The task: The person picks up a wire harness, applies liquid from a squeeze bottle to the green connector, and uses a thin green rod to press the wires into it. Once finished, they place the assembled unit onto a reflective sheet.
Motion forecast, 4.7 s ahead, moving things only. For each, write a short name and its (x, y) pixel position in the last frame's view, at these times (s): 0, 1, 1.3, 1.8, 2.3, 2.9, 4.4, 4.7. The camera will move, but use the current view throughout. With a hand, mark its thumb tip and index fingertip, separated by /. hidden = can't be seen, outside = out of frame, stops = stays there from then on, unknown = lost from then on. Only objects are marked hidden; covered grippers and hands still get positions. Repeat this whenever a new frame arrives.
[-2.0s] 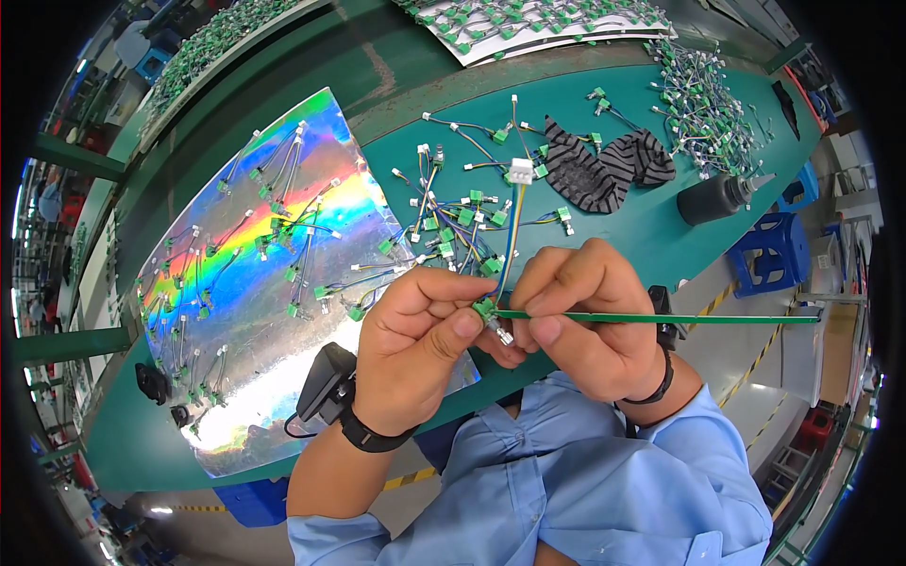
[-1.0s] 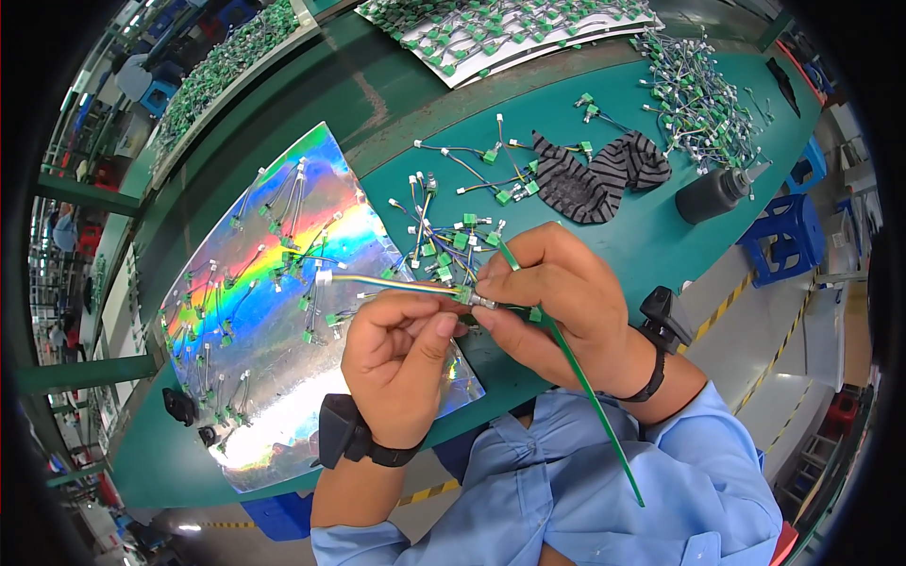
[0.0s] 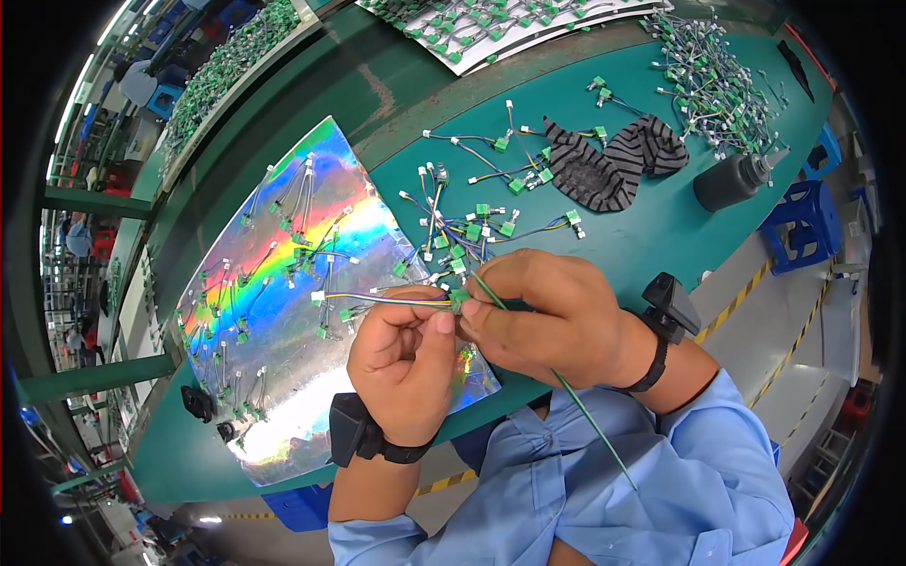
thin green rod: (561, 379) (606, 334) (618, 316) (605, 326) (608, 325) (638, 318) (650, 350) (642, 358)
wire harness with green connector: (396, 300) (410, 301) (422, 284) (495, 332) (431, 305) (489, 357) (507, 349) (515, 366)
left hand: (450, 322)/(438, 310) (458, 329)/(451, 306) (460, 340)/(455, 314) (483, 338)/(475, 300) (456, 345)/(439, 298) (445, 340)/(458, 287) (462, 352)/(466, 319) (458, 349)/(472, 322)
right hand: (481, 327)/(477, 316) (499, 322)/(497, 298) (500, 310)/(497, 308) (483, 320)/(485, 315) (497, 322)/(494, 319) (588, 273)/(536, 149) (510, 343)/(508, 338) (507, 343)/(512, 339)

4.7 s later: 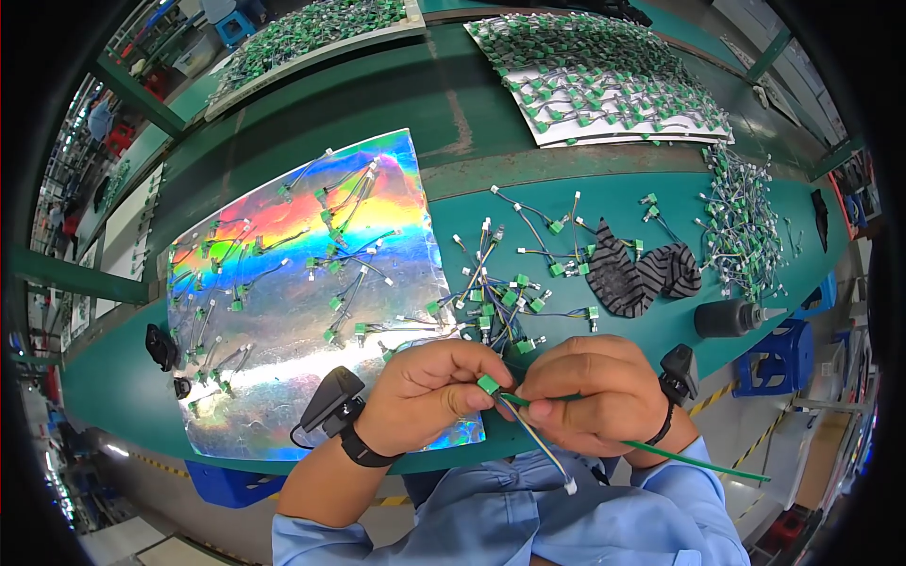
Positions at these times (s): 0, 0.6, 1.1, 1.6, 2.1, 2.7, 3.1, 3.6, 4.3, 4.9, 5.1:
thin green rod: (634, 444) (612, 464) (613, 450) (629, 411) (624, 425) (646, 383) (646, 416) (667, 379) (659, 399) (666, 385) (668, 359)
wire harness with green connector: (527, 427) (528, 436) (527, 435) (526, 414) (540, 421) (539, 398) (506, 369) (525, 401) (523, 412) (506, 388) (510, 392)
left hand: (484, 402)/(496, 380) (481, 405)/(498, 386) (484, 403)/(501, 385) (480, 386)/(503, 364) (504, 401)/(524, 380) (482, 392)/(490, 354) (487, 380)/(494, 350) (488, 394)/(499, 373) (472, 400)/(490, 384) (486, 394)/(500, 375) (489, 397)/(503, 379)
right hand: (525, 407)/(541, 408) (528, 419)/(532, 416) (524, 413)/(533, 411) (519, 396)/(538, 394) (524, 381)/(537, 386) (543, 375)/(543, 359) (517, 378)/(522, 358) (520, 388)/(524, 376) (519, 356)/(526, 351) (519, 390)/(525, 384) (521, 390)/(528, 384)

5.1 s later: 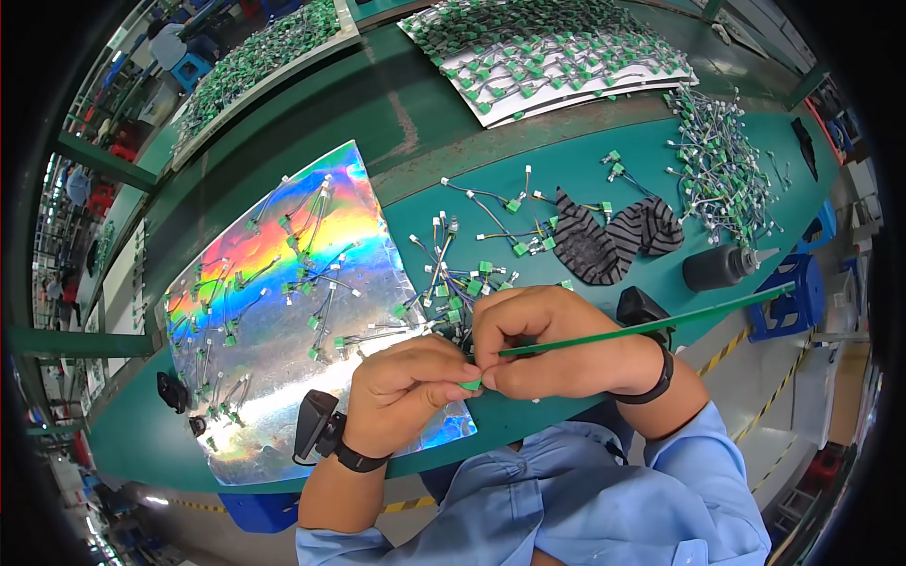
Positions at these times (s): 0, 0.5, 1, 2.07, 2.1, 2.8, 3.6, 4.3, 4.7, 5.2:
thin green rod: (647, 327) (666, 338) (622, 359) (625, 350) (627, 350) (599, 422) (619, 406) (554, 413) (570, 424) (592, 420)
wire harness with green connector: (481, 385) (493, 398) (499, 408) (494, 409) (495, 407) (459, 338) (470, 330) (465, 328) (469, 336) (470, 329)
left hand: (463, 392)/(472, 372) (439, 390)/(448, 361) (438, 383)/(453, 350) (445, 378)/(464, 352) (446, 377)/(465, 352) (454, 358)/(448, 322) (457, 378)/(439, 347) (455, 369)/(443, 345) (458, 367)/(452, 349) (450, 375)/(439, 353)
right hand: (492, 381)/(497, 374) (499, 349)/(505, 351) (503, 385)/(499, 373) (492, 390)/(493, 385) (493, 389)/(494, 384) (482, 348)/(477, 333) (494, 333)/(500, 324) (485, 352)/(472, 341) (492, 356)/(480, 348) (491, 348)/(497, 334)

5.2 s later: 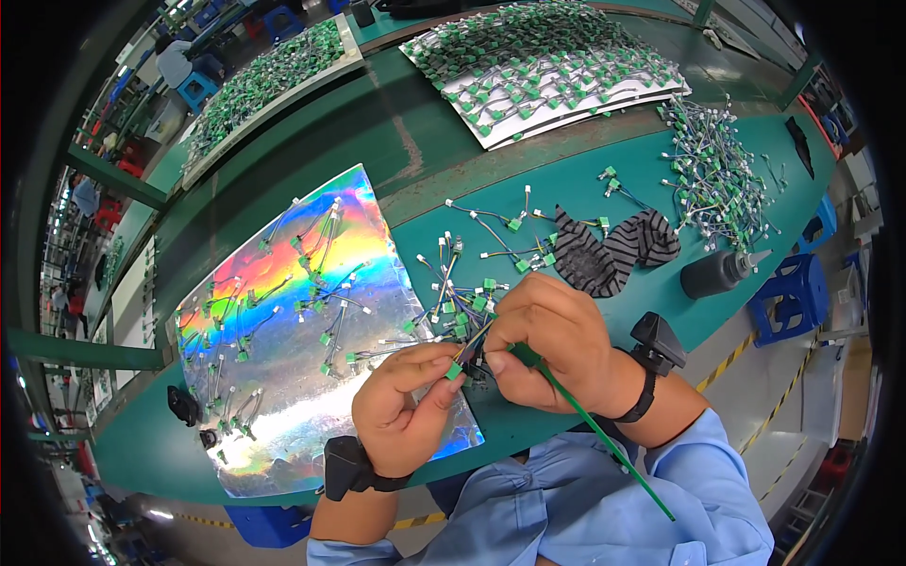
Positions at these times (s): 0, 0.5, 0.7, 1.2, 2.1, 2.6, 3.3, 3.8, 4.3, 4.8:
thin green rod: (592, 423) (552, 426) (554, 427) (569, 410) (633, 390) (585, 373) (604, 430) (691, 406) (598, 432) (594, 419)
wire harness with green connector: hidden hidden hidden hidden hidden (542, 333) (515, 370) (505, 332) (494, 355) (502, 366)
left hand: (456, 386)/(446, 365) (455, 387)/(438, 366) (457, 387)/(439, 364) (436, 361)/(422, 338) (446, 348)/(454, 337) (494, 369)/(497, 354) (497, 391)/(493, 370) (466, 387)/(451, 375) (453, 409)/(428, 396) (457, 420)/(435, 403)
right hand: (495, 358)/(499, 345) (481, 359)/(468, 346) (484, 364)/(467, 352) (498, 342)/(489, 325) (555, 309)/(539, 296) (554, 327)/(551, 319) (526, 371)/(532, 360) (646, 332)/(617, 305) (480, 433)/(481, 409) (476, 436)/(485, 417)

